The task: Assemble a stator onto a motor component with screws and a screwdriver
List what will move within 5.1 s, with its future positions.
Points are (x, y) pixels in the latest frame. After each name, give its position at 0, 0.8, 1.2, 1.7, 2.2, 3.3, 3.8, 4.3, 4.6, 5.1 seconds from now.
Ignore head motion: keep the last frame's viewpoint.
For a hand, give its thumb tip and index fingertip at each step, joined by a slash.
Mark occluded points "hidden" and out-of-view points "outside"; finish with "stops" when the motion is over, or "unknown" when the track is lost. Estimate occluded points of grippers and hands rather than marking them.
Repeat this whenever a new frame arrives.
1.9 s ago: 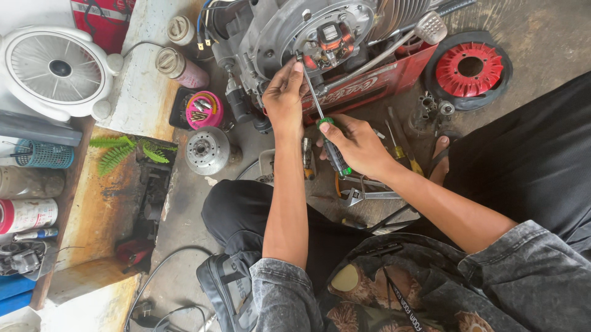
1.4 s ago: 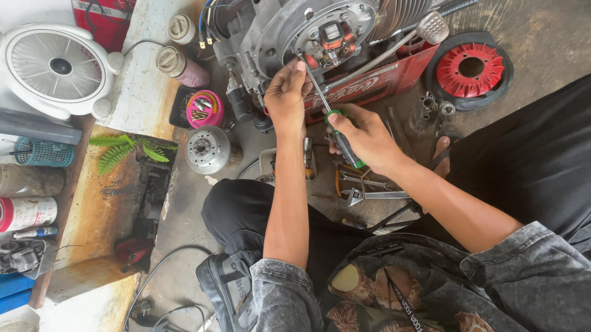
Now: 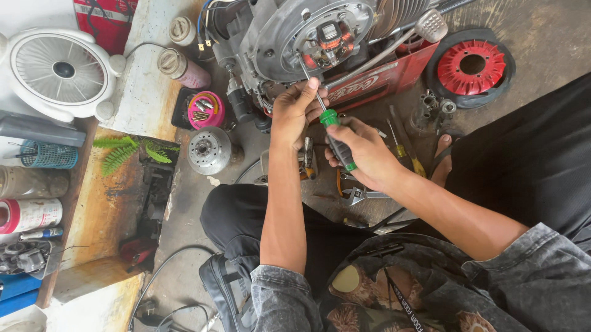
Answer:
left hand: (315, 82)/(319, 85) (318, 88)/(322, 88) (319, 87)/(327, 85) (317, 88)/(324, 84) (313, 87)/(320, 84) (314, 84)/(320, 87) (305, 82)/(333, 78) (309, 79)/(339, 95) (309, 79)/(341, 88) (296, 74)/(319, 73)

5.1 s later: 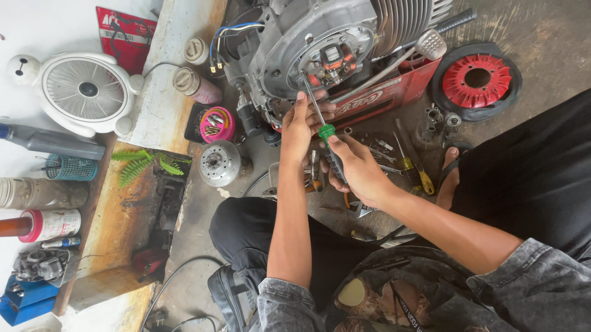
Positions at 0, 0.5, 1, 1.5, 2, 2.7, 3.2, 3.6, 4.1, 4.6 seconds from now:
green and black screwdriver: (326, 129) (366, 115) (374, 110) (378, 107) (374, 109) (381, 107) stops
left hand: (300, 94)/(323, 92) (359, 101)/(359, 76) (364, 93)/(366, 71) (369, 87)/(369, 79) (366, 83)/(384, 77) (378, 101)/(391, 80) (379, 106)/(384, 85) (380, 106)/(385, 93) (374, 107)/(387, 94) (372, 103)/(385, 91)
right hand: (331, 136)/(320, 149) (369, 131)/(375, 118) (377, 127)/(383, 112) (377, 128)/(389, 111) (385, 123)/(381, 115) (388, 124)/(387, 113) (396, 110)/(372, 125) (390, 116)/(370, 132) (379, 133)/(377, 130) (380, 127)/(381, 120)

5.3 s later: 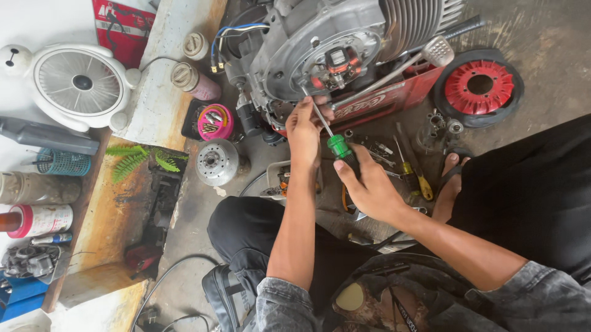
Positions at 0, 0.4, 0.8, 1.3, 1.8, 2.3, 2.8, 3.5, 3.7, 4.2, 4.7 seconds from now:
green and black screwdriver: (336, 142) (336, 137) (338, 138) (329, 139) (329, 130) (335, 136) (328, 130) (380, 122) (383, 118) (383, 114) (383, 113)
left hand: (308, 99)/(325, 98) (310, 92)/(327, 91) (313, 92)/(329, 92) (309, 100)/(344, 103) (310, 98)/(336, 122) (316, 98)/(345, 104) (311, 98)/(336, 116) (370, 95)/(377, 75) (372, 90)/(379, 72) (372, 87)/(380, 68) (366, 81)/(395, 69)
right hand: (340, 163)/(342, 151) (338, 157)/(344, 146) (336, 160)/(345, 144) (331, 155)/(332, 151) (339, 144)/(330, 158) (333, 155)/(338, 149) (336, 143)/(329, 157) (382, 143)/(384, 129) (383, 138)/(385, 125) (384, 134)/(386, 122) (387, 131)/(388, 117)

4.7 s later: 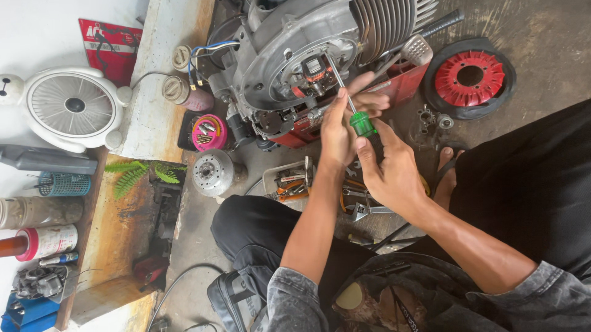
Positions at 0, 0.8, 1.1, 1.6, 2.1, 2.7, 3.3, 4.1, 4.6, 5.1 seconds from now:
green and black screwdriver: (359, 120) (361, 117) (361, 117) (359, 113) (360, 121) (364, 117) (365, 117) (365, 116) (416, 110) (490, 92)
left hand: (341, 89)/(369, 75) (344, 84)/(375, 96) (349, 82)/(385, 76) (341, 86)/(371, 101) (342, 96)/(393, 84) (351, 90)/(382, 116) (346, 88)/(377, 115) (348, 85)/(378, 112) (338, 134)/(355, 144) (364, 147)/(368, 149)
right hand: (362, 139)/(365, 123) (374, 124)/(360, 142) (369, 143)/(377, 136) (370, 133)/(369, 144) (363, 133)/(363, 136) (375, 130)/(368, 157) (371, 141)/(378, 157) (379, 128)/(370, 157) (418, 130)/(411, 130) (476, 110)/(462, 98)

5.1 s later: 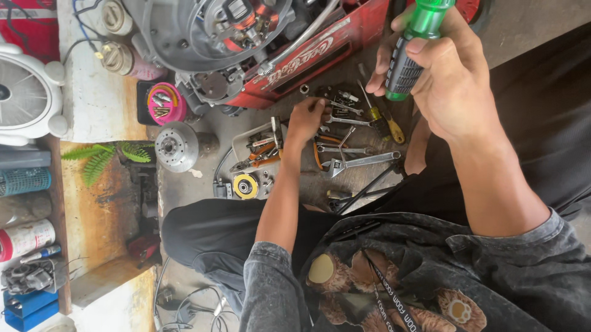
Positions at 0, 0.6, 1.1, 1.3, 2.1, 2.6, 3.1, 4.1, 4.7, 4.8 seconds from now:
green and black screwdriver: (426, 20) outside outside outside outside outside outside outside outside outside
left hand: (322, 101)/(328, 103) (336, 110)/(338, 109) (347, 113)/(336, 94) (351, 111)/(337, 93) (331, 120)/(323, 113) (339, 119)/(333, 114) (339, 118)/(333, 112) (359, 116)/(343, 94) (338, 103)/(335, 97) (335, 103)/(335, 97)
right hand: (411, 46)/(397, 33) (443, 20)/(422, 7) (439, 6)/(419, 0) (431, 14)/(411, 5) (434, 9)/(413, 3) (445, 2)/outside (438, 7)/outside (426, 11)/(411, 6) (423, 7)/(406, 3) (423, 5)/(406, 0)

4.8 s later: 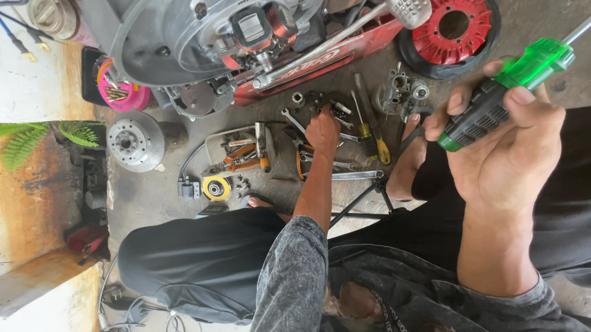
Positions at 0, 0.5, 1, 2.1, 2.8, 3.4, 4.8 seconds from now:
green and black screwdriver: (536, 63) (533, 57) (542, 58) (541, 51) (502, 106) (395, 154) (387, 163)
small screw with washer: hidden hidden hidden hidden (359, 115) (346, 165) (345, 167)
left hand: (329, 113)/(329, 106) (326, 111)/(326, 112) (328, 108)/(327, 107) (332, 111)/(326, 108) (354, 114)/(358, 107) (343, 162)/(347, 144) (337, 170)/(335, 155)
right hand: (514, 97)/(483, 75) (512, 91)/(483, 71) (515, 92)/(488, 71) (517, 83)/(487, 65) (443, 117)/(452, 117) (359, 172)/(353, 160) (352, 180)/(356, 167)

